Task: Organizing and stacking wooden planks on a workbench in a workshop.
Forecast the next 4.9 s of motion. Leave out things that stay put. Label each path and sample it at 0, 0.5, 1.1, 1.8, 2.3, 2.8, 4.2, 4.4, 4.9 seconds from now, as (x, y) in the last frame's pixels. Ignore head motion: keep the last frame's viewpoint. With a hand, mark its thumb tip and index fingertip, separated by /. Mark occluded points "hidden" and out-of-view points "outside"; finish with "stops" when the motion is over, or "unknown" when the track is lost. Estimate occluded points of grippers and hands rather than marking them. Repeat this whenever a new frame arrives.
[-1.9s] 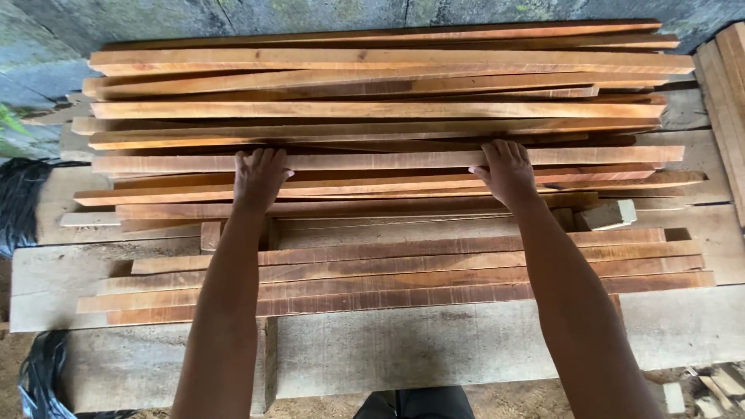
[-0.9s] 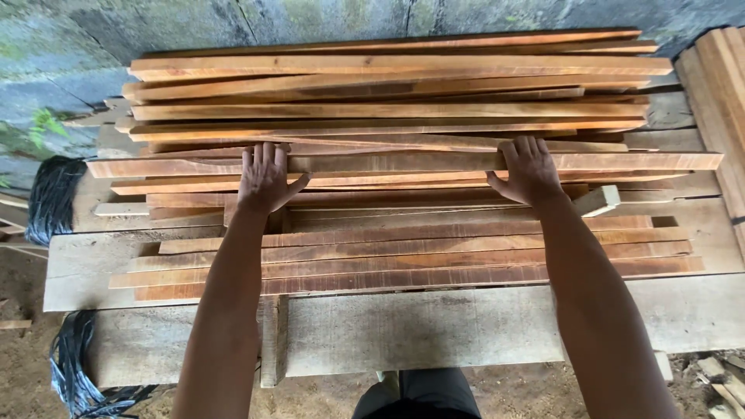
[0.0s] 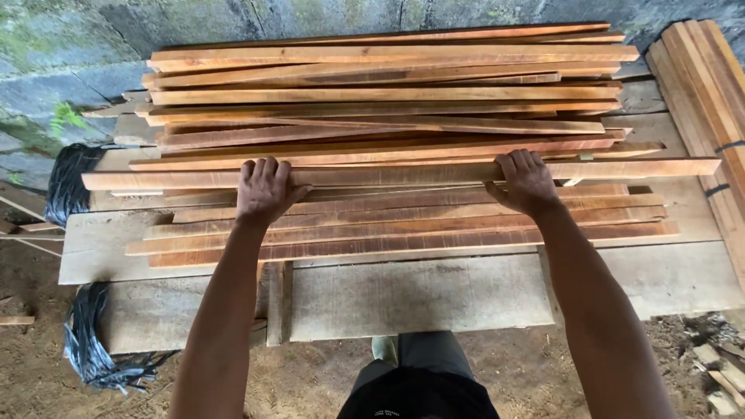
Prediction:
long reddish-brown wooden plank: (398, 176) (404, 230) (402, 255) (407, 249) (403, 248) (402, 248) (399, 250) (401, 247) (403, 255)
left hand: (307, 189)/(283, 170) (307, 241)/(293, 224) (323, 267)/(301, 252) (353, 261)/(330, 216) (349, 261)/(341, 214) (350, 258)/(347, 242) (346, 262)/(340, 233) (349, 257)/(341, 241) (346, 265)/(340, 249)
right hand: (486, 181)/(497, 160) (476, 233)/(494, 213) (477, 257)/(486, 241) (468, 258)/(470, 204) (459, 255)/(459, 207) (459, 248)/(468, 218) (460, 251)/(466, 216) (463, 251)/(473, 229) (467, 257)/(481, 236)

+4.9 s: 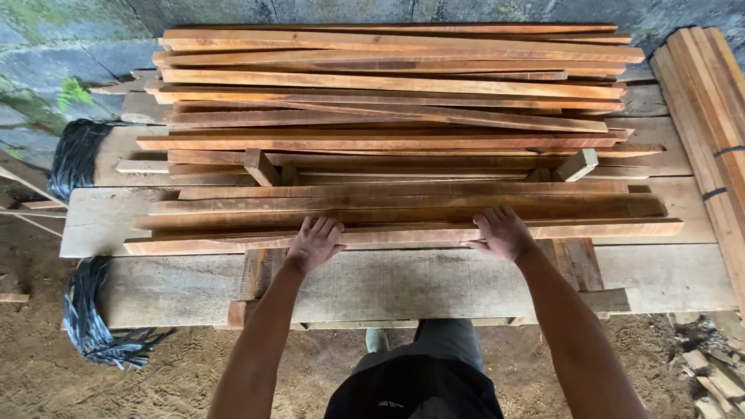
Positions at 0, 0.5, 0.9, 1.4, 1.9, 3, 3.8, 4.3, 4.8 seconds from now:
left hand: (346, 244)/(340, 227) (354, 239)/(348, 193) (350, 240)/(343, 187) (408, 242)/(410, 194) (366, 242)/(363, 189) (342, 247)/(335, 187) (343, 247)/(334, 188) (364, 247)/(364, 193) (384, 246)/(382, 192)
right hand: (465, 240)/(479, 220) (461, 234)/(469, 191) (463, 233)/(470, 183) (419, 243)/(421, 186) (456, 241)/(459, 184) (465, 239)/(475, 185) stops

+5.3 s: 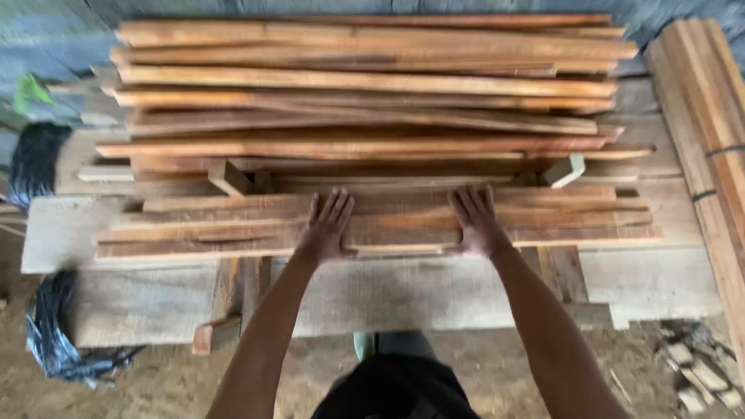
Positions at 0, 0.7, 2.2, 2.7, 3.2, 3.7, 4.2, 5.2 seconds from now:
long reddish-brown wooden plank: (380, 241) (371, 230) (395, 239) (399, 236) (398, 236) (397, 238) (396, 239) (401, 233)
left hand: (354, 254)/(354, 198) (411, 247)/(420, 201) (498, 247)/(507, 196) (511, 248)/(519, 196) (511, 249)/(518, 195) (512, 247)/(518, 195) (512, 248)/(518, 195) (534, 245)/(527, 190)
right hand: (443, 251)/(446, 195) (442, 241)/(447, 184) (562, 249)/(574, 195) (562, 245)/(579, 190) (562, 243)/(578, 188) stops

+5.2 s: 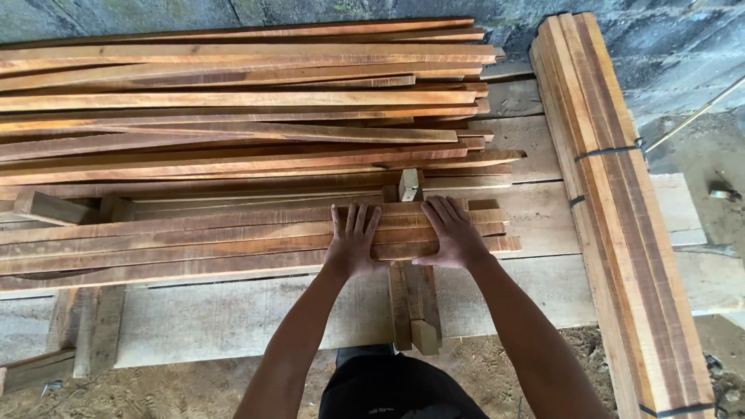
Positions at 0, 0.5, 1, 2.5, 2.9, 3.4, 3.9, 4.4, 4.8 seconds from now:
long reddish-brown wooden plank: (231, 263) (229, 262) (227, 264) (224, 264) (213, 263) (232, 261) stops
left hand: (388, 266)/(379, 209) (386, 263)/(376, 207) (384, 265)/(374, 207) (289, 274)/(275, 217) (287, 268)/(272, 213) (273, 268)/(274, 219) (182, 282)/(167, 225) (180, 280)/(167, 223) (183, 280)/(164, 219)
right hand: (417, 263)/(420, 203) (420, 264)/(420, 201) (418, 262)/(419, 202) (409, 267)/(426, 198) (309, 269)/(313, 204) (301, 266)/(295, 206) (306, 268)/(302, 210) (308, 266)/(300, 210) (309, 268)/(307, 210)

